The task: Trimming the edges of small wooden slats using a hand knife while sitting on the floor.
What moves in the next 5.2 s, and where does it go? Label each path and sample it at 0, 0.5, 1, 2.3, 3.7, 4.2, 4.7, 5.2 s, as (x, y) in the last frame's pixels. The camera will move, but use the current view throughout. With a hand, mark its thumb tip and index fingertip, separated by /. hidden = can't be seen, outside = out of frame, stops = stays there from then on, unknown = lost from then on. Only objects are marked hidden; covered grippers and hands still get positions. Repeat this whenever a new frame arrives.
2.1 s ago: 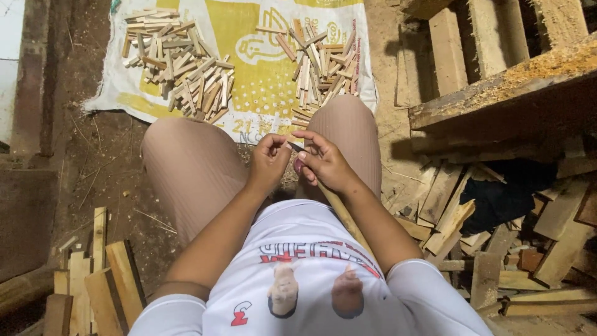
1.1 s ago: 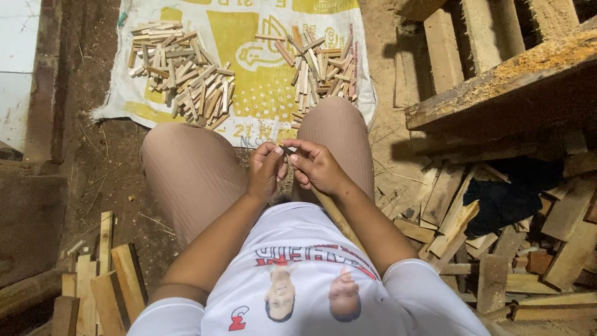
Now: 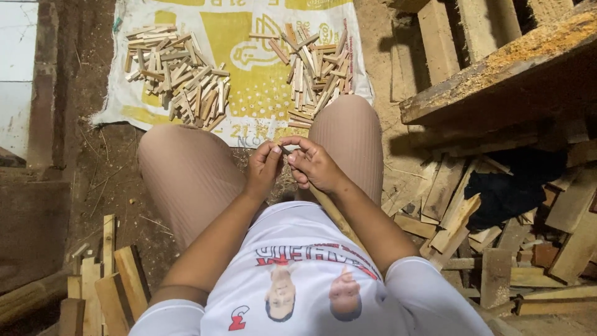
knife with long wooden handle: (326, 203) (329, 202) (328, 203) (249, 131) (240, 49) (342, 164) (327, 209) (328, 206)
small pale wooden slat: hidden hidden hidden hidden (231, 62) (259, 129) (277, 154) (282, 155)
left hand: (276, 147)/(283, 156) (269, 145)/(282, 147) (271, 147)/(285, 159) (215, 112)/(216, 115) (232, 58)/(228, 53) (261, 125)/(255, 118) (281, 155)/(277, 147) (284, 160)/(282, 153)
right hand: (290, 156)/(283, 142) (297, 154)/(290, 136) (293, 156)/(286, 141) (224, 95)/(231, 98) (227, 50)/(232, 48) (319, 91)/(296, 82) (294, 162)/(286, 146) (294, 157)/(289, 147)

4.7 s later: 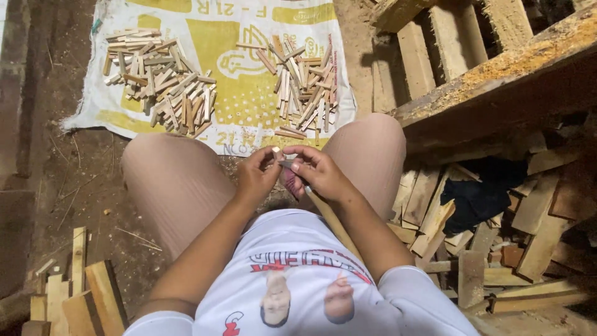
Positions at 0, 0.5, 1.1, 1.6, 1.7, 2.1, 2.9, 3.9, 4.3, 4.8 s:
knife with long wooden handle: (326, 211) (326, 208) (326, 210) (330, 208) (341, 204) (336, 211) (323, 213) (321, 208) (333, 203) (339, 202)
small pale wooden slat: (277, 157) (282, 158) (282, 160) (284, 160) (295, 172) (279, 159) (274, 160) (273, 158) (276, 168) (284, 162)
left hand: (281, 158)/(277, 151) (284, 163)/(282, 156) (283, 162)/(282, 155) (288, 165)/(285, 157) (296, 173)/(293, 166) (278, 156)/(281, 149) (274, 157)/(272, 158) (271, 154)/(278, 159) (263, 150)/(278, 151) (271, 154)/(276, 153)
right hand: (294, 165)/(286, 149) (294, 160)/(288, 151) (291, 162)/(286, 149) (300, 155)/(291, 149) (316, 145)/(310, 136) (313, 172)/(308, 156) (285, 166)/(278, 150) (286, 165)/(278, 147) (305, 152)/(300, 135) (305, 156)/(306, 138)

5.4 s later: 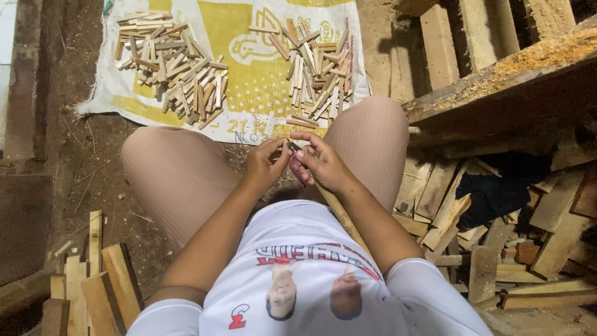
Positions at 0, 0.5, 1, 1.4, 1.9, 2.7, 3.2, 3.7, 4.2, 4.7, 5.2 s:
knife with long wooden handle: (333, 202) (330, 202) (333, 201) (328, 202) (330, 201) (328, 202) (330, 203) (327, 201) (328, 202) (327, 203) (337, 190)
small pale wooden slat: (285, 149) (285, 148) (282, 148) (280, 148) (280, 148) (280, 147) (279, 148) (277, 148) (278, 147) (278, 150) (273, 154)
left hand: (288, 149)/(289, 140) (288, 152)/(288, 142) (280, 143)/(289, 140) (280, 145)/(281, 146) (278, 145)/(279, 147) (280, 148)/(286, 157) (277, 145)/(284, 152) (275, 143)/(281, 148) (273, 145)/(282, 153) (274, 145)/(283, 158) (271, 149)/(283, 165)
right hand: (298, 152)/(293, 134) (294, 154)/(290, 136) (302, 150)/(295, 131) (293, 156)/(287, 137) (297, 153)/(286, 136) (293, 156)/(286, 137) (296, 156)/(287, 137) (294, 153)/(285, 137) (294, 154)/(286, 135) (291, 156)/(282, 138) (311, 137)/(303, 119)

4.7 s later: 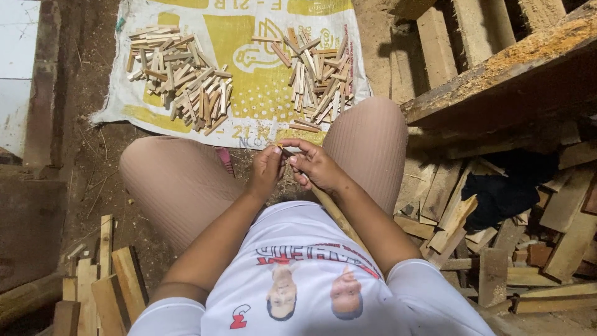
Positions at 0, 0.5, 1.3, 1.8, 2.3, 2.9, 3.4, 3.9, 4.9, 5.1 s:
knife with long wooden handle: (328, 204) (339, 192) (300, 160) (254, 135) (282, 108) (317, 110) (313, 126) (312, 124) (302, 115) (288, 96)
small pale wooden slat: (280, 153) (275, 157) (249, 137) (230, 119) hidden hidden hidden hidden hidden hidden
left hand: (276, 148)/(285, 161) (273, 152)/(285, 168) (248, 132)/(253, 135) (227, 114)/(228, 118) (202, 113)/(202, 114) (205, 125)/(206, 127) (217, 125)/(219, 128) (225, 124)/(224, 126) (234, 124)/(234, 126) (234, 105)/(237, 108)
right hand: (293, 159)/(283, 141) (312, 140)/(305, 123) (257, 125)/(263, 126) (232, 106)/(236, 108) (267, 102)/(267, 101) (299, 100)/(299, 100) (292, 111)/(292, 111) (292, 102)/(291, 102) (291, 102)/(296, 101) (269, 82)/(274, 79)

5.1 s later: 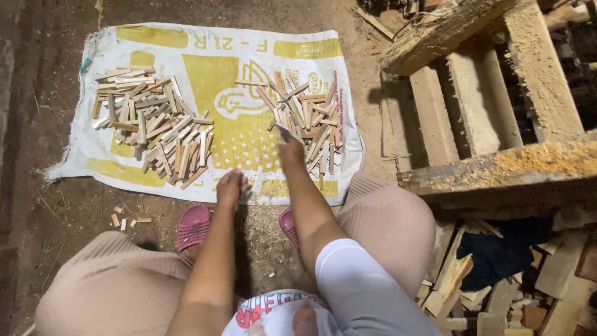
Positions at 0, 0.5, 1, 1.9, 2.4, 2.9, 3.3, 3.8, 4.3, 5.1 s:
knife with long wooden handle: (297, 159) (275, 166) outside outside outside outside outside (340, 331) outside (338, 329)
small brown wooden slat: hidden (191, 154) (265, 282) (281, 289) (287, 294) (280, 274) (280, 273) (283, 273) stops
left hand: (237, 171)/(240, 171) (204, 158)/(192, 149) (271, 291)/(264, 271) (282, 293)/(283, 287) (292, 298)/(290, 290) (277, 272)/(280, 262) (280, 270)/(279, 269) (281, 271)/(281, 269) (279, 269)/(285, 264) (279, 264)/(281, 265)
right hand: (277, 145)/(281, 139) (229, 144)/(234, 143) (314, 328)/(299, 296) (295, 300)/(290, 272) (304, 287)/(293, 267) (311, 281)/(302, 257) (294, 297)/(286, 271) (300, 275)/(290, 258) (302, 295)/(294, 266) (297, 276)/(288, 256)

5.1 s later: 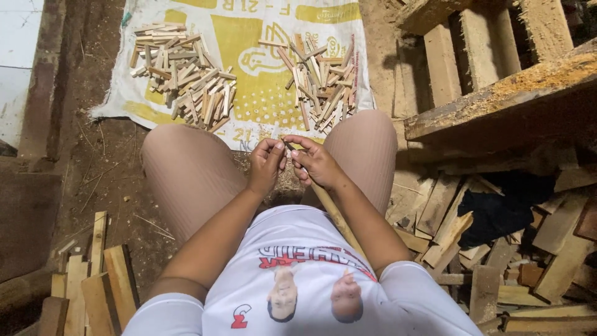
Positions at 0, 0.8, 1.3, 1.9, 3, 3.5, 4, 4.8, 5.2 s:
knife with long wooden handle: (327, 203) (327, 204) (347, 198) (349, 201) (333, 203) (334, 203) (351, 201) (331, 204) (342, 199)
small brown wooden slat: (282, 148) (283, 149) (284, 155) (300, 143) (291, 148) (291, 149) (294, 158) (287, 148) (285, 150)
left hand: (280, 143)/(282, 147) (279, 144)/(286, 151) (276, 145)/(287, 157) (276, 139)/(289, 135) (294, 150)/(292, 141) (292, 151)/(292, 143) (298, 150)/(296, 148) (286, 144)/(284, 144) (281, 143)/(287, 146)
right hand: (294, 153)/(288, 137) (293, 155)/(287, 135) (324, 140)/(318, 125) (317, 142)/(315, 134) (299, 152)/(298, 137) (299, 153)/(296, 138) (326, 142)/(322, 128) (297, 153)/(292, 137) (317, 145)/(312, 131)

